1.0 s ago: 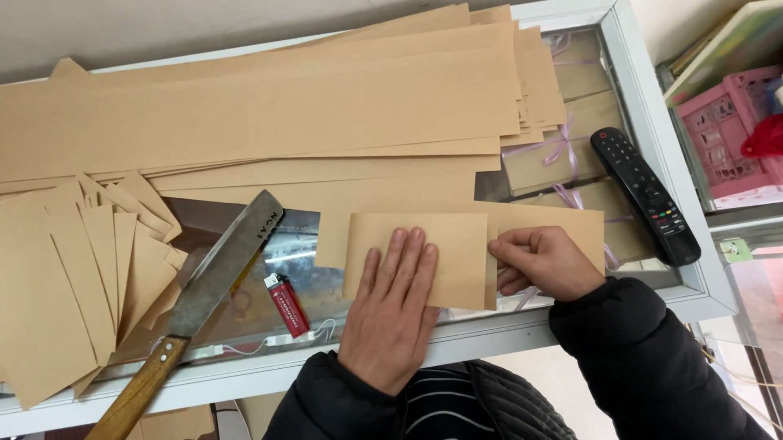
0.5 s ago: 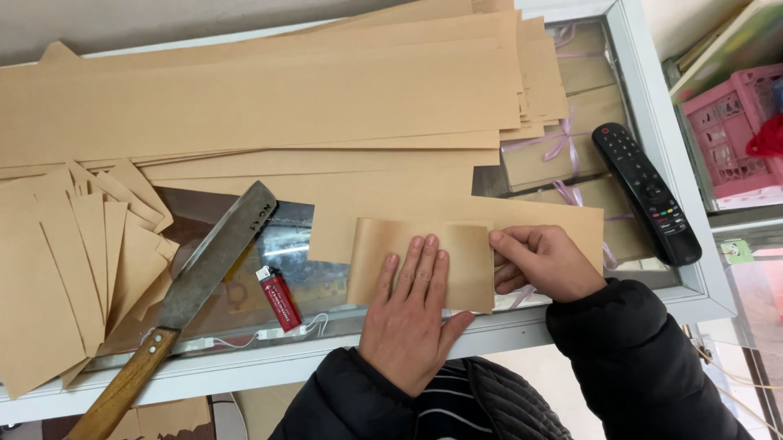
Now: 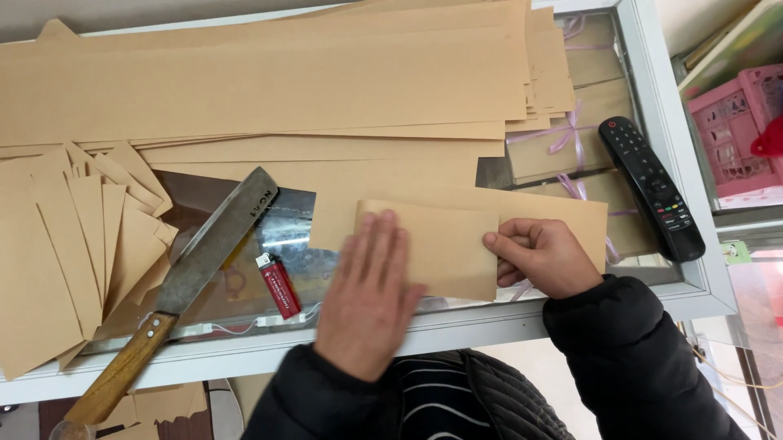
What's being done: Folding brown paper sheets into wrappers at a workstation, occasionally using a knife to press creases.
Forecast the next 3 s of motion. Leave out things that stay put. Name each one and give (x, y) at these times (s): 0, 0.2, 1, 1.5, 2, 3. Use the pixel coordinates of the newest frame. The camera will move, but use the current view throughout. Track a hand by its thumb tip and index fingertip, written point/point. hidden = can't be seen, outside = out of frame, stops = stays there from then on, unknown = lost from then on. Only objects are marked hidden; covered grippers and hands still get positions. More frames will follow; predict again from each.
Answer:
left hand: (429, 291)/(404, 228) (378, 280)/(371, 229) stops

